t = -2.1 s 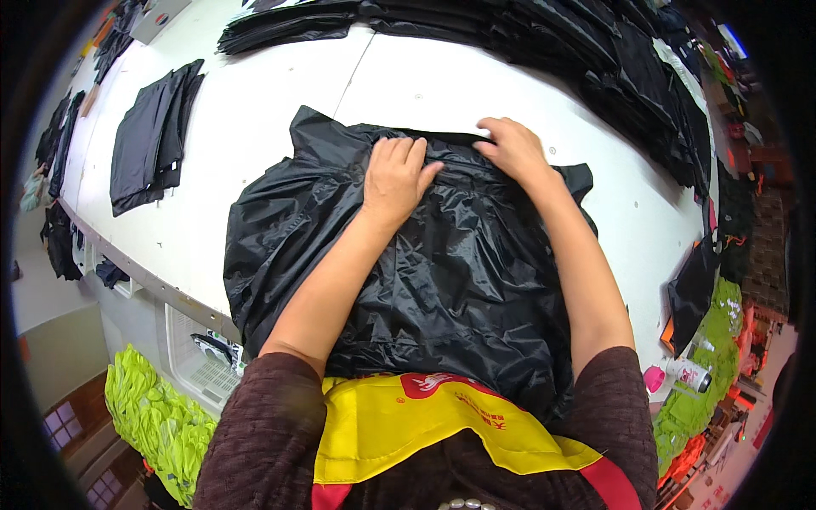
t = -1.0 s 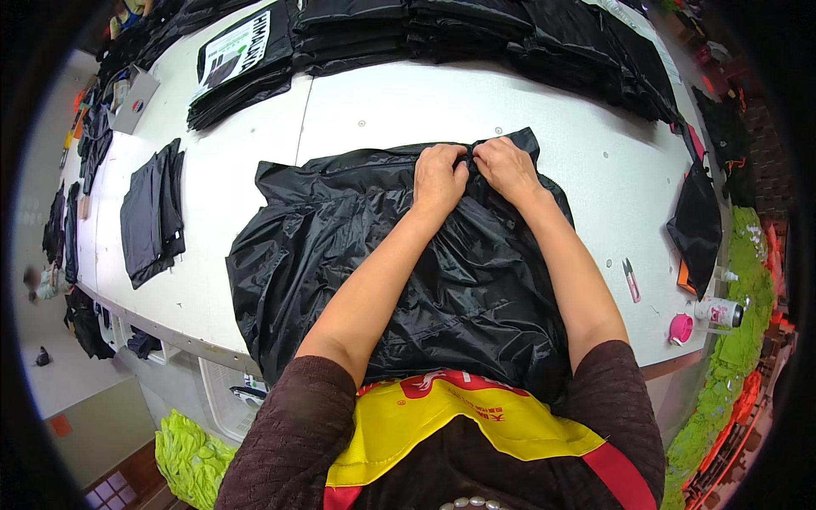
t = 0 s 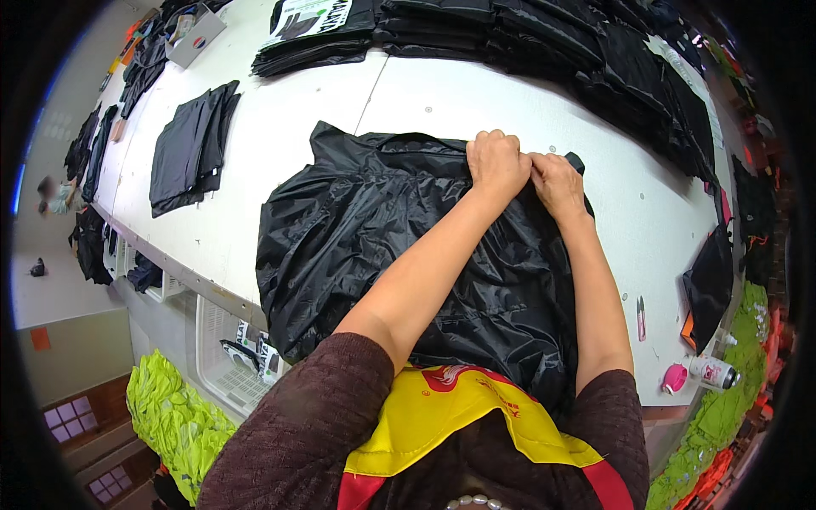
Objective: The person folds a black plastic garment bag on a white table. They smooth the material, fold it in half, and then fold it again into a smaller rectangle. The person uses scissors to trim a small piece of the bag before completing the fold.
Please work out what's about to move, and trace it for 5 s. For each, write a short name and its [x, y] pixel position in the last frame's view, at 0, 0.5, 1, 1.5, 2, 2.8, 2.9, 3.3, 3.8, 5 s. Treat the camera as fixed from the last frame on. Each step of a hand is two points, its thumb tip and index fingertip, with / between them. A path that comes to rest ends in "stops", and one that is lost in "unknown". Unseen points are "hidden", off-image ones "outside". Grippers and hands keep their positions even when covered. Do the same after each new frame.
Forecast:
black plastic rain jacket: [414, 255] [427, 260] [434, 255] [433, 258] [427, 258] [421, 262] [421, 263] [415, 258] [402, 254] [413, 256]
left hand: [518, 157]/[514, 155] [415, 145]/[411, 148] [453, 154]/[446, 158] [435, 151]/[431, 158] [435, 159]/[432, 156] [428, 165]/[427, 153] [429, 167]/[429, 155] [428, 166]/[425, 152] [384, 158]/[373, 148] [311, 216]/[302, 210]
right hand: [532, 167]/[534, 168] [527, 170]/[531, 169] [498, 168]/[502, 165] [464, 169]/[473, 161] [456, 162]/[461, 153] [444, 154]/[444, 155] [451, 152]/[450, 153] [478, 152]/[470, 152] [409, 145]/[399, 145] [617, 223]/[626, 209]

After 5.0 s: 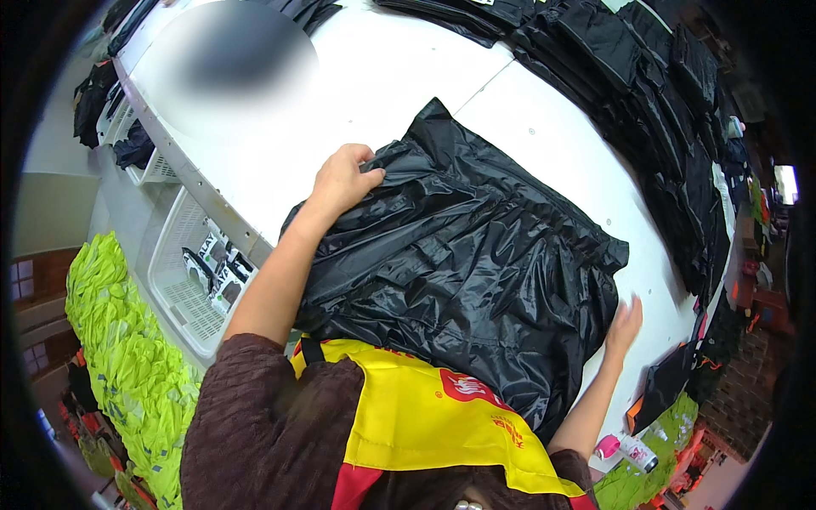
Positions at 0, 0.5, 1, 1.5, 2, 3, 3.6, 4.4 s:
black plastic rain jacket: [465, 261] [466, 281] [491, 291] [487, 310] [379, 375] [482, 251] [413, 249] [439, 268]
small pink thread scissors: hidden [600, 375] [619, 373] [579, 387] [520, 403] hidden [506, 381] [498, 356]
left hand: [379, 174]/[367, 161] [395, 202]/[390, 186] [380, 191]/[388, 179] [323, 244]/[316, 222] [123, 330]/[111, 321] outside [278, 179]/[300, 180] [372, 305]/[376, 273]
right hand: [624, 304]/[635, 296] [594, 376]/[606, 373] [604, 364]/[600, 366] [559, 338]/[575, 339] [487, 403]/[486, 383] [738, 363]/[742, 334] [514, 340]/[507, 326] [496, 308]/[468, 297]

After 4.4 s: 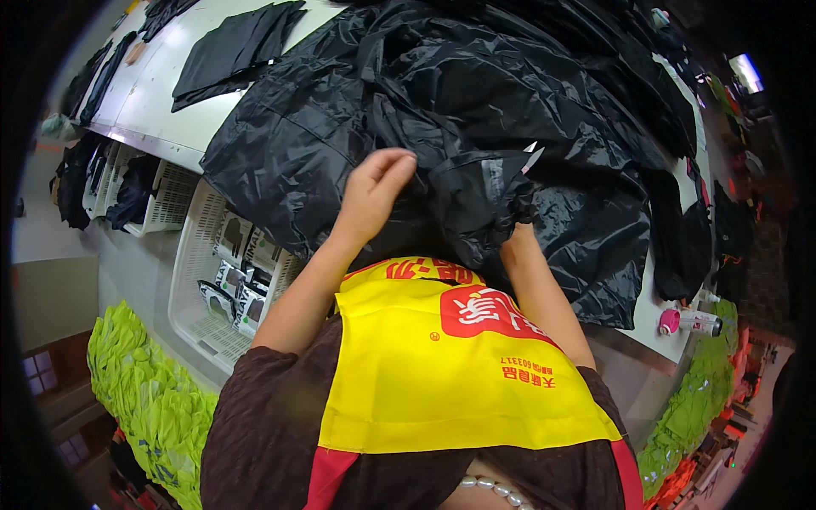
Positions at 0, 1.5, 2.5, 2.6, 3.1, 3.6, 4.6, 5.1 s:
black plastic rain jacket: [453, 147] [467, 157] [410, 121] [391, 121] [402, 130] [382, 113] [336, 112] [341, 113]
small pink thread scissors: [528, 161] [488, 223] hidden hidden [562, 189] [473, 170] [281, 158] [287, 162]
left hand: [409, 161]/[404, 146] [462, 190]/[469, 206] [498, 216]/[483, 202] [454, 193]/[443, 184] [360, 192]/[360, 172] [230, 160]/[228, 163] [239, 163]/[247, 168] [229, 177]/[236, 174]
right hand: [512, 166]/[485, 163] [481, 220]/[485, 212] [503, 120]/[502, 127] [493, 147]/[505, 141] [547, 200]/[544, 188] [457, 166]/[454, 164] [280, 160]/[277, 151] [286, 159]/[285, 153]

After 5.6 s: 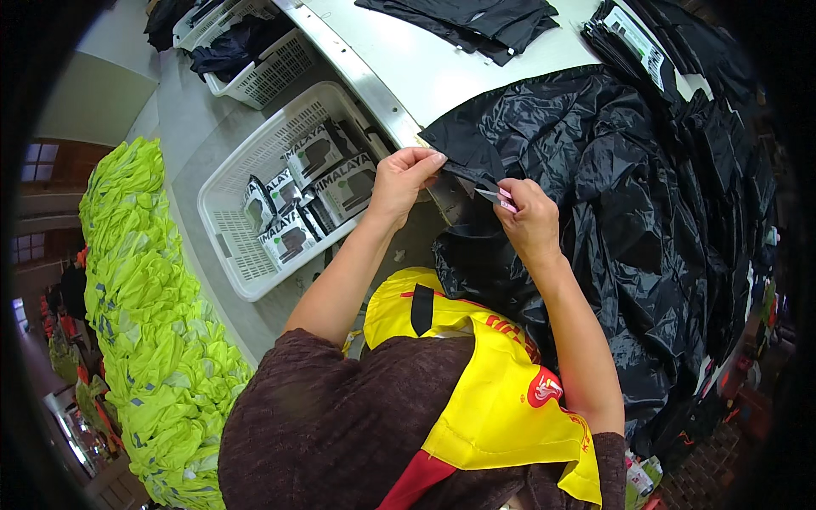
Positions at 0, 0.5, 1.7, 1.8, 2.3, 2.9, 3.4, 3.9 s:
black plastic rain jacket: [587, 210] [592, 213] [602, 216] [603, 217] [603, 215] [603, 218] [601, 276] [630, 322]
small pink thread scissors: [497, 198] [511, 192] [495, 166] [496, 165] [510, 168] [483, 161] [604, 402] [617, 463]
left hand: [440, 158]/[441, 157] [452, 152]/[456, 149] [465, 143]/[468, 142] [465, 143]/[466, 142] [442, 143]/[449, 139] [449, 151]/[456, 147] [389, 127]/[380, 110] [574, 341]/[594, 332]
right hand: [500, 196]/[504, 188] [497, 198]/[507, 192] [499, 180]/[517, 185] [499, 178]/[517, 183] [523, 167]/[502, 200] [493, 160]/[480, 195] [594, 337]/[591, 335] [624, 454]/[620, 452]

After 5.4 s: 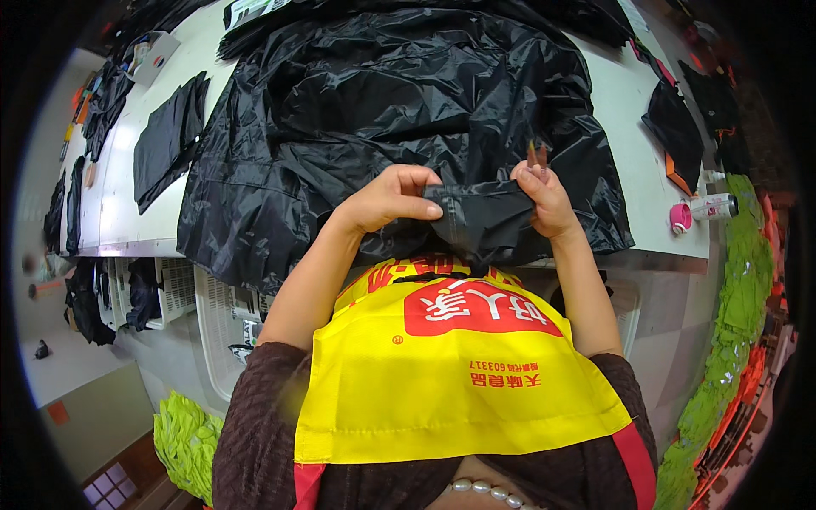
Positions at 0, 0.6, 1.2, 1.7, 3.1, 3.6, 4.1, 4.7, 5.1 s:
black plastic rain jacket: [402, 140] [407, 136] [400, 138] [403, 142] [442, 119] [458, 114] [469, 114] [453, 130] [423, 115]
small pink thread scissors: [535, 161] [477, 199] [493, 162] [480, 211] [517, 161] hidden hidden [611, 184] [621, 192]
left hand: [434, 213]/[441, 200] [450, 196]/[460, 198] [462, 199]/[464, 199] [450, 183]/[445, 188] [450, 211]/[445, 195] [522, 231]/[525, 196] [403, 193]/[405, 183] [561, 225]/[555, 148] [323, 110]/[342, 104]
right hand: [516, 171]/[513, 180] [484, 205]/[489, 196] [471, 187]/[473, 190] [483, 230]/[500, 218] [494, 177]/[495, 180] [516, 125]/[525, 125] [535, 194]/[551, 182] [585, 181]/[574, 183] [617, 188]/[611, 188]

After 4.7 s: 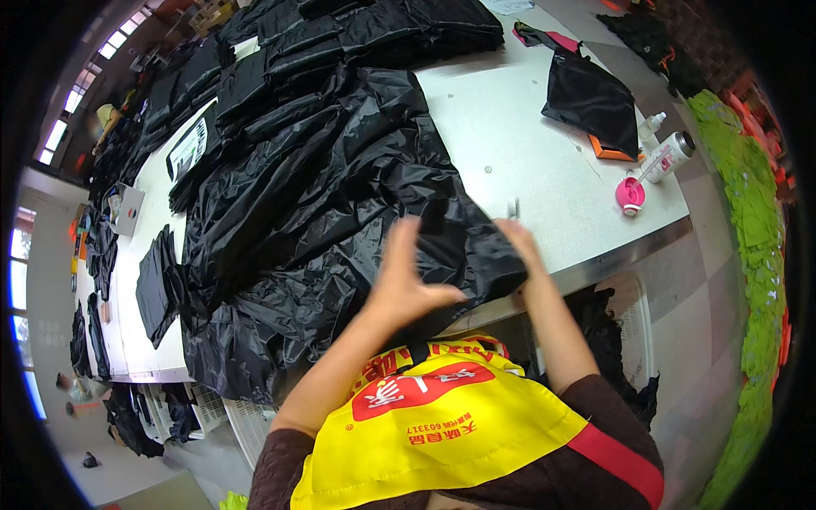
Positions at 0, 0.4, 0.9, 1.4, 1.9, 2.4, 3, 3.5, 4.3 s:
black plastic rain jacket: [331, 242] [308, 237] [279, 282] [265, 313] [241, 336] [246, 319] [236, 318] [232, 388] [327, 493]
small pink thread scissors: [514, 214] [530, 213] [550, 212] stops
left hand: [453, 291]/[416, 221] [227, 270]/[243, 255] [233, 316]/[244, 295] [242, 305]/[259, 284] [252, 350]/[262, 354] [284, 385]/[289, 383] [312, 403]/[262, 374] [290, 487]/[280, 475] outside
right hand: [495, 220]/[489, 225] [540, 206]/[535, 208] [501, 211]/[505, 199] [322, 383]/[326, 393] [318, 380]/[319, 375] [372, 257]/[377, 254] [327, 304]/[329, 299] [251, 421]/[250, 409] outside

